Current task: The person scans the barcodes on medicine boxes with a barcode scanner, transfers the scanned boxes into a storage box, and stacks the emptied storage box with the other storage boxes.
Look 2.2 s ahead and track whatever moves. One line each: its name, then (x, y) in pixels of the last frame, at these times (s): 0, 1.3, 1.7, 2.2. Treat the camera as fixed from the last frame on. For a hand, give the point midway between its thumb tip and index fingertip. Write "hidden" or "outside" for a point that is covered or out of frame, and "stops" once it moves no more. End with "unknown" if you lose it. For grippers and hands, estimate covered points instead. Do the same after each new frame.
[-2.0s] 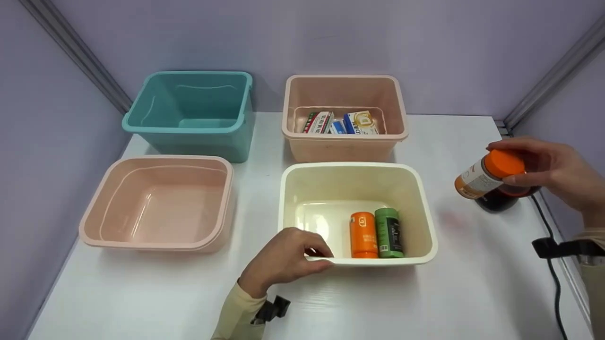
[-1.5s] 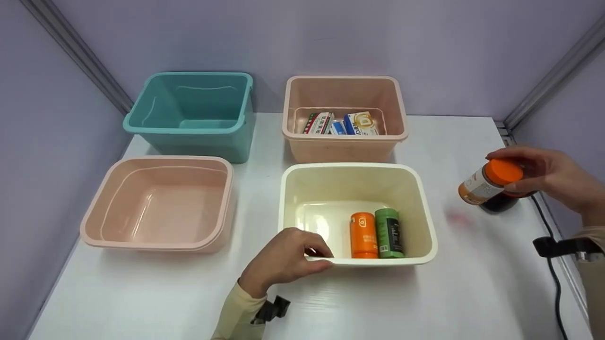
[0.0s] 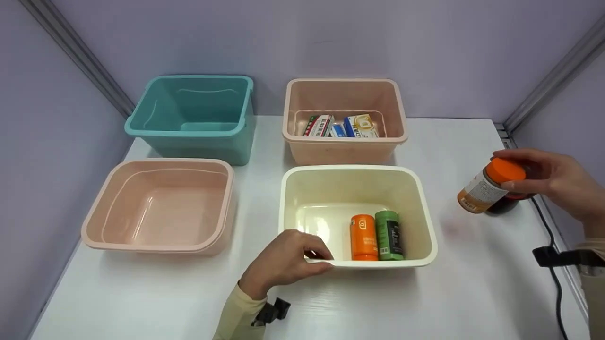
white-labeled bottle with orange cap: (490, 186) (462, 170) (442, 163) hidden
right hand: (494, 171) (470, 153) (450, 143) unknown

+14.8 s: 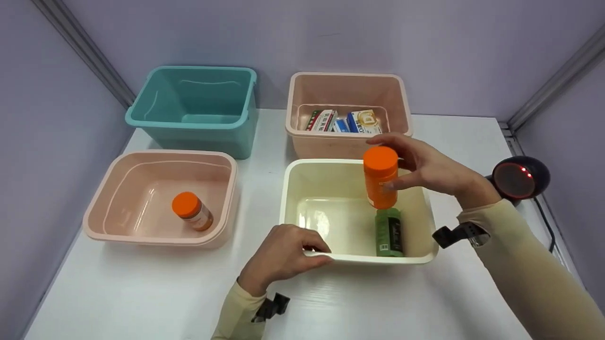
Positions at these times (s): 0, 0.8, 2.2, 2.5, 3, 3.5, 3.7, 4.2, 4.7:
all-orange bottle: (381, 178) (420, 162) (480, 159) (491, 165) (496, 182) (498, 188) stops
right hand: (376, 165) (419, 146) (479, 141) (492, 147) (500, 161) (504, 169) stops

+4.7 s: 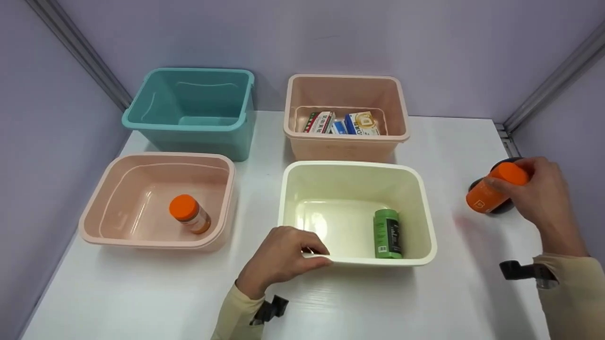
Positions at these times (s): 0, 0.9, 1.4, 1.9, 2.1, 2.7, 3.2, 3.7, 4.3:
all-orange bottle: (495, 188) (485, 181) (487, 180) (486, 170) (480, 167) (457, 165) (417, 160) (383, 163) (356, 164)
right hand: (502, 170) (490, 171) (491, 169) (490, 157) (485, 153) (460, 151) (417, 145) (380, 150) (356, 151)

